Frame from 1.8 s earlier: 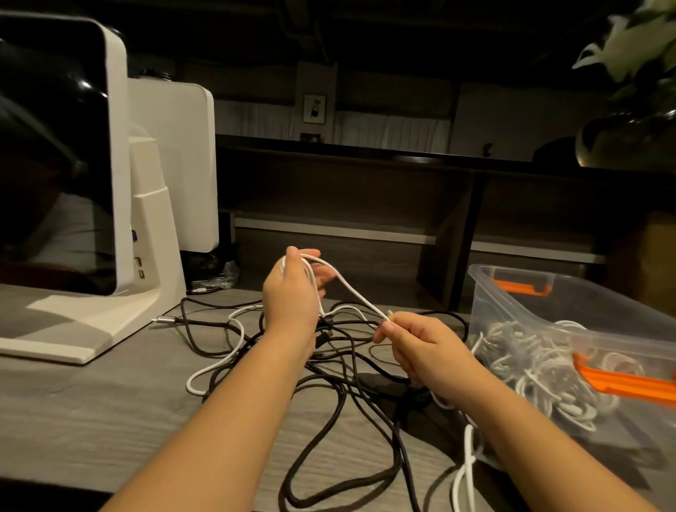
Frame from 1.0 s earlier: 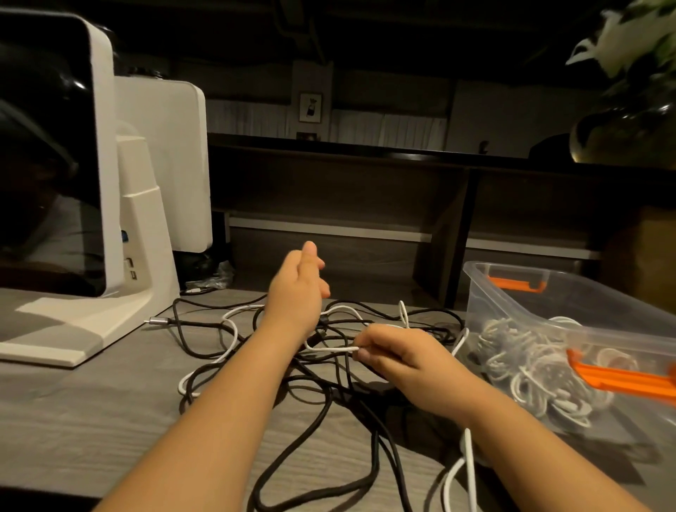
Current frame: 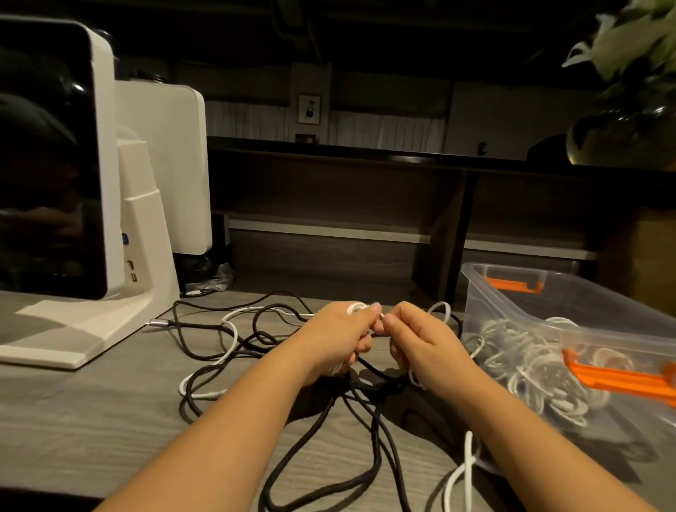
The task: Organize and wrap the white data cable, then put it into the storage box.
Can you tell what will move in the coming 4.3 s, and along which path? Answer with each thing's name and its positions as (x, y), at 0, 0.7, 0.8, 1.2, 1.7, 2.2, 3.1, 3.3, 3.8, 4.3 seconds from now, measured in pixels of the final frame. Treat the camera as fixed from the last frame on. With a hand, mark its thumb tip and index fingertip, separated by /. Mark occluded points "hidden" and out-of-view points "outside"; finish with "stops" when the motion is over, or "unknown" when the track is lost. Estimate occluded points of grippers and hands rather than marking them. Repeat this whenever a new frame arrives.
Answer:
thin white data cable: (361, 310) (299, 283) (300, 284) (315, 340) (356, 341) (365, 326) (286, 289) (308, 334) (368, 350) (363, 372)
left hand: (378, 300)/(382, 331) (268, 249)/(294, 248) (268, 250)/(295, 248) (271, 238)/(292, 252) (402, 335)/(397, 345) (385, 297)/(386, 336) (247, 247)/(275, 247) (280, 236)/(301, 254) (401, 380)/(398, 376) (410, 360)/(413, 362)
right hand: (382, 316)/(382, 339) (372, 340)/(364, 307) (356, 351)/(343, 336) (348, 356)/(344, 363) (375, 317)/(387, 321) (386, 303)/(380, 325) (352, 356)/(344, 364) (351, 349)/(337, 360) (373, 322)/(375, 339) (369, 322)/(382, 337)

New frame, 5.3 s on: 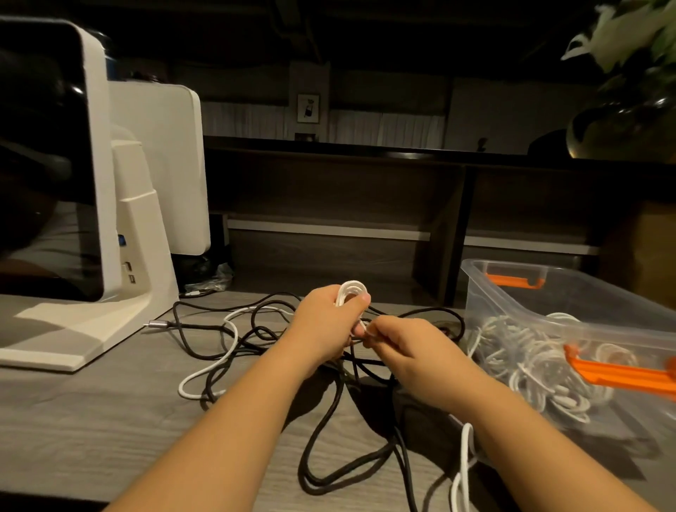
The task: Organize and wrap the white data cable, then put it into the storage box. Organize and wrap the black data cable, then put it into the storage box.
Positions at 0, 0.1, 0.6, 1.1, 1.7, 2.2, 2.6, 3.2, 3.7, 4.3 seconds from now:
thin white data cable: (352, 296) (351, 300) (402, 363) (399, 316) (368, 289) (376, 296) (384, 307) (407, 315) (424, 298) (562, 279)
left hand: (366, 293)/(369, 306) (364, 296)/(365, 310) (429, 325)/(415, 369) (392, 313)/(402, 304) (362, 283)/(373, 292) (380, 298)/(388, 299) (385, 296)/(402, 296) (402, 316)/(418, 301) (433, 313)/(436, 289) (550, 280)/(561, 243)
right hand: (366, 336)/(367, 350) (359, 346)/(356, 356) (379, 314)/(384, 317) (391, 310)/(390, 304) (392, 302)/(413, 308) (376, 316)/(371, 314) (387, 307)/(387, 304) (400, 318)/(394, 316) (429, 291)/(429, 290) (563, 275)/(564, 267)

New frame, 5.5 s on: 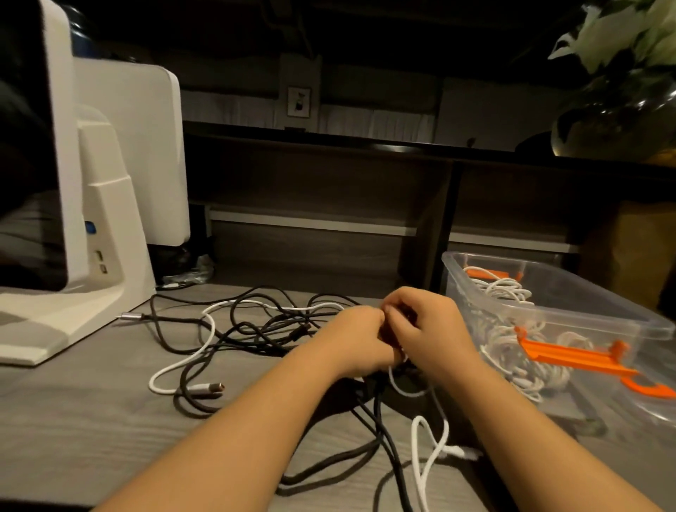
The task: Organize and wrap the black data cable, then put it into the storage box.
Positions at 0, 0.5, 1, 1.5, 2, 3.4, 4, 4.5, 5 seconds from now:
thicker white data cable: (407, 380) (343, 291) (329, 303) (396, 397) (382, 287) (349, 295) (329, 306) (316, 340) (368, 353)
left hand: (400, 353)/(397, 348) (300, 259)/(310, 264) (277, 261)/(281, 261) (394, 365)/(403, 367) (369, 290)/(364, 302) (329, 262)/(339, 292) (269, 242)/(302, 243) (289, 252)/(312, 245) (402, 309)/(396, 345)
right hand: (385, 308)/(376, 311) (405, 312)/(383, 307) (390, 341)/(370, 315) (399, 335)/(377, 330) (398, 290)/(384, 291) (337, 327)/(343, 343) (348, 318)/(352, 343) (338, 359)/(329, 361) (370, 326)/(367, 321)

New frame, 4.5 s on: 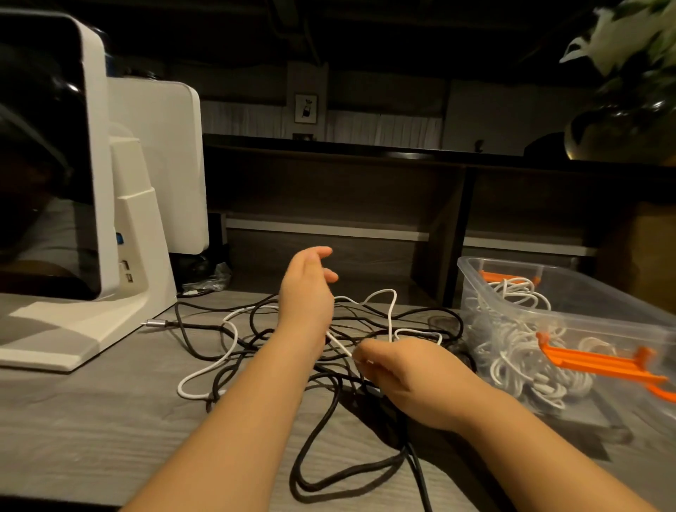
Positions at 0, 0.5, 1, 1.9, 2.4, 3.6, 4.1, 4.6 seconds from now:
thicker white data cable: (343, 345) (393, 358) (398, 346) (381, 293) (355, 293) (352, 343) (372, 365) (382, 359)
left hand: (311, 259)/(333, 252) (424, 314)/(419, 350) (423, 310)/(414, 346) (369, 272)/(386, 295) (335, 258)/(361, 259) (349, 264)/(368, 291) (404, 292)/(407, 341) (421, 312)/(416, 348)
right hand: (362, 364)/(353, 365) (392, 331)/(390, 326) (393, 324)/(399, 331) (404, 302)/(393, 318) (369, 324)/(366, 348) (366, 341)/(366, 347) (388, 319)/(379, 327) (395, 327)/(393, 335)

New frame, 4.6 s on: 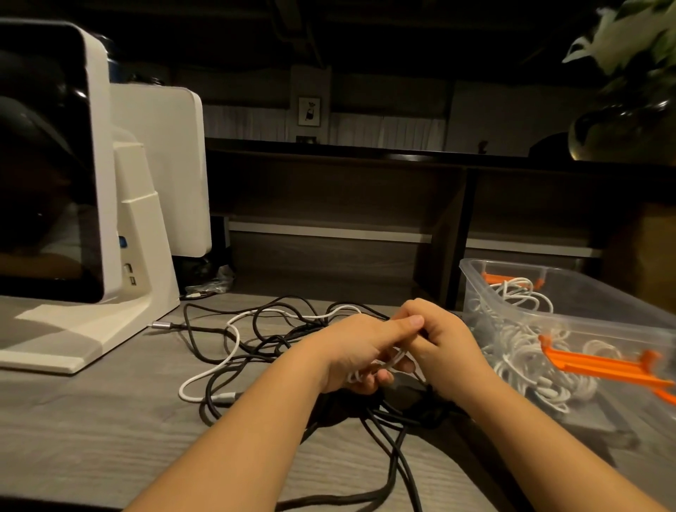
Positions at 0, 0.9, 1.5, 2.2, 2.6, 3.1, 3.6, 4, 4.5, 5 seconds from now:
thicker white data cable: (382, 362) (354, 293) (307, 303) (379, 349) (386, 343) (378, 306) (349, 299) (324, 302) (313, 300) (355, 339)
left hand: (422, 315)/(417, 351) (330, 252)/(354, 257) (252, 254)/(265, 246) (413, 294)/(419, 341) (432, 342)/(424, 349) (385, 280)/(401, 299) (325, 258)/(350, 255) (289, 254)/(301, 245) (276, 252)/(291, 250) (355, 268)/(372, 303)
right hand: (396, 330)/(394, 338) (378, 328)/(373, 344) (396, 317)/(385, 311) (397, 308)/(400, 317) (399, 304)/(407, 315) (404, 305)/(396, 320) (365, 355)/(351, 361) (398, 302)/(398, 312) (373, 337)/(374, 359) (373, 337)/(367, 346)

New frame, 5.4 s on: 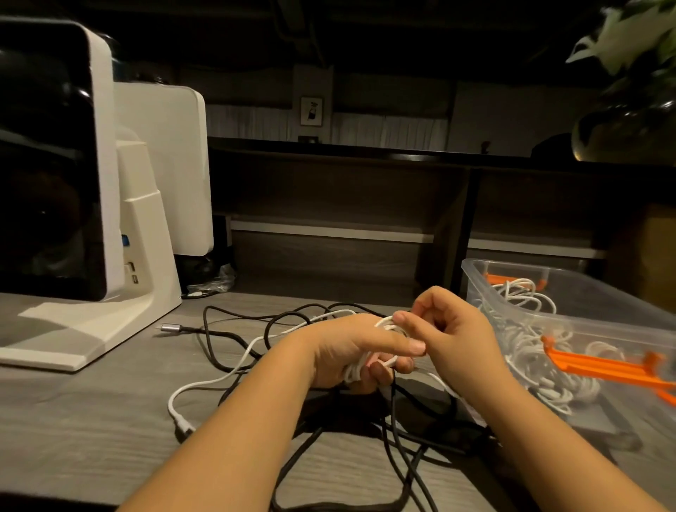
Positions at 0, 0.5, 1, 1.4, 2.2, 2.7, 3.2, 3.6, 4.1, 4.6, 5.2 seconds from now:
thicker white data cable: (375, 348) (369, 335) (368, 295) (359, 289) (328, 280) (285, 286) (308, 289) (348, 334) (370, 358) (395, 325) (337, 288)
left hand: (428, 348)/(428, 348) (411, 312)/(406, 330) (366, 268)/(385, 291) (372, 278)/(382, 289) (303, 247)/(322, 241) (244, 245)/(261, 243) (267, 244)/(283, 242) (319, 234)/(332, 250) (416, 346)/(425, 343) (427, 304)/(436, 318) (316, 254)/(337, 254)
right hand: (395, 315)/(410, 325) (400, 320)/(401, 325) (392, 330)/(383, 335) (386, 329)/(373, 324) (400, 307)/(390, 318) (417, 301)/(415, 305) (387, 322)/(372, 324) (372, 350)/(364, 355) (388, 317)/(403, 319) (419, 287)/(416, 296) (373, 344)/(365, 368)

